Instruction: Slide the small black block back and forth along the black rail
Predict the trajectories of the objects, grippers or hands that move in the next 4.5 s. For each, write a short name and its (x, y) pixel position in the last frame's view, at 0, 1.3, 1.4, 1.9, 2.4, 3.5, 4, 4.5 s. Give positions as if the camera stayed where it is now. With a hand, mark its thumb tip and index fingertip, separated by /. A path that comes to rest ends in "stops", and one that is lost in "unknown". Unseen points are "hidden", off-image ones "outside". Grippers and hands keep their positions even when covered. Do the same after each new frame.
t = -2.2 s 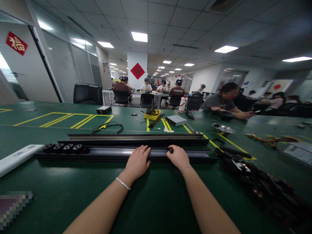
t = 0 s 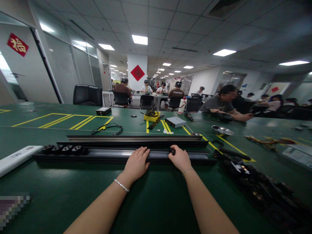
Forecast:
small black block: (173, 151) (173, 152) (173, 152) (174, 152) (176, 153) (177, 153) (178, 153) (180, 153)
left hand: (148, 163)/(151, 150) (159, 163)/(155, 150) (160, 163)/(157, 150) (159, 164)/(157, 153) (159, 164)/(157, 152) stops
right hand: (171, 153)/(170, 148) (172, 154)/(170, 149) (172, 154)/(170, 149) (173, 154)/(171, 149) (175, 154)/(173, 151) (176, 154)/(174, 150) (177, 155)/(177, 150) (179, 155)/(178, 151)

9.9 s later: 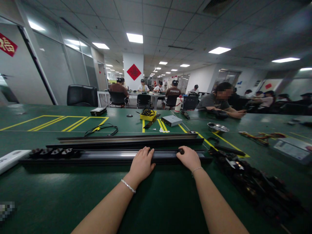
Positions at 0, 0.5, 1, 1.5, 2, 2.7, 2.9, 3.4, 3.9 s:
left hand: (153, 164)/(154, 150) (154, 163)/(154, 150) (154, 164)/(154, 150) (155, 163)/(154, 150) (161, 164)/(160, 148) stops

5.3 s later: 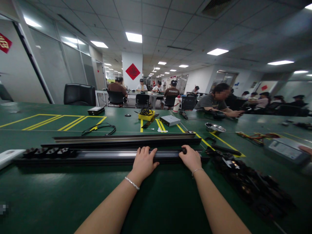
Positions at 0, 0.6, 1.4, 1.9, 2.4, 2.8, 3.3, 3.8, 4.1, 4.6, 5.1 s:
small black block: (184, 150) (184, 150) (185, 150) (186, 150) (188, 151) (189, 151) (189, 151) stops
right hand: (182, 152)/(182, 148) (183, 152)/(182, 148) (184, 152)/(182, 148) (185, 153)/(183, 148) (185, 152)/(185, 150) (186, 152)/(186, 149) stops

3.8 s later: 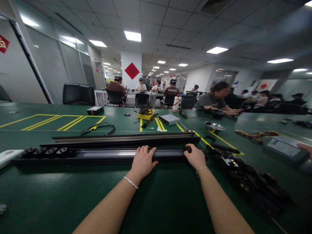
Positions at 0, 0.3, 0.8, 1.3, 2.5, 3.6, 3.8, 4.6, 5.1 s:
left hand: (157, 162)/(155, 148) (157, 162)/(155, 148) (157, 162)/(156, 148) (157, 161)/(156, 148) (158, 162)/(156, 148) (170, 162)/(165, 148) (170, 161)/(165, 148) (170, 161)/(166, 148) (169, 161)/(169, 149)

